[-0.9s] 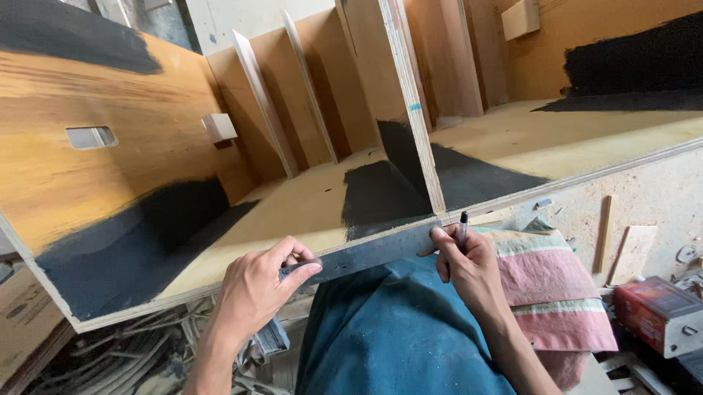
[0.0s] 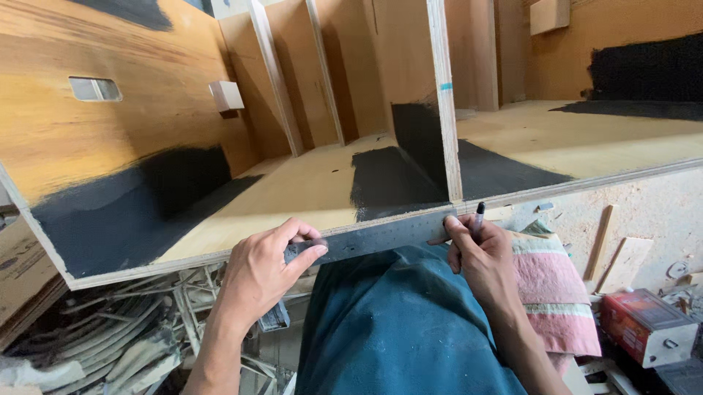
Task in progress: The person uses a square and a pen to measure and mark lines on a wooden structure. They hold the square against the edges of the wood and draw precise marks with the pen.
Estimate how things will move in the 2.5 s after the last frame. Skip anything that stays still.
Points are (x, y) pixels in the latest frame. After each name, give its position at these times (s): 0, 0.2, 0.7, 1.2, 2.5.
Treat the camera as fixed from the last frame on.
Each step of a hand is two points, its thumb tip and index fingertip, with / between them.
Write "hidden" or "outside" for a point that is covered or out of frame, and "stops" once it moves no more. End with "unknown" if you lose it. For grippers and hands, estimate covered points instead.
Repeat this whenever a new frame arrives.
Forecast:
metal try square: (368, 237) (371, 236) (384, 243) (378, 248) (464, 226)
marker pen with black tip: (478, 219) (477, 219) (507, 214) (495, 219) (544, 128)
left hand: (322, 250)/(311, 245) (324, 255)/(311, 243) (335, 260)/(321, 259) (348, 280)/(332, 261) (487, 244)/(437, 228)
right hand: (451, 215)/(435, 238) (450, 215)/(439, 239) (470, 211)/(461, 227) (463, 217)/(455, 234) (544, 172)/(538, 161)

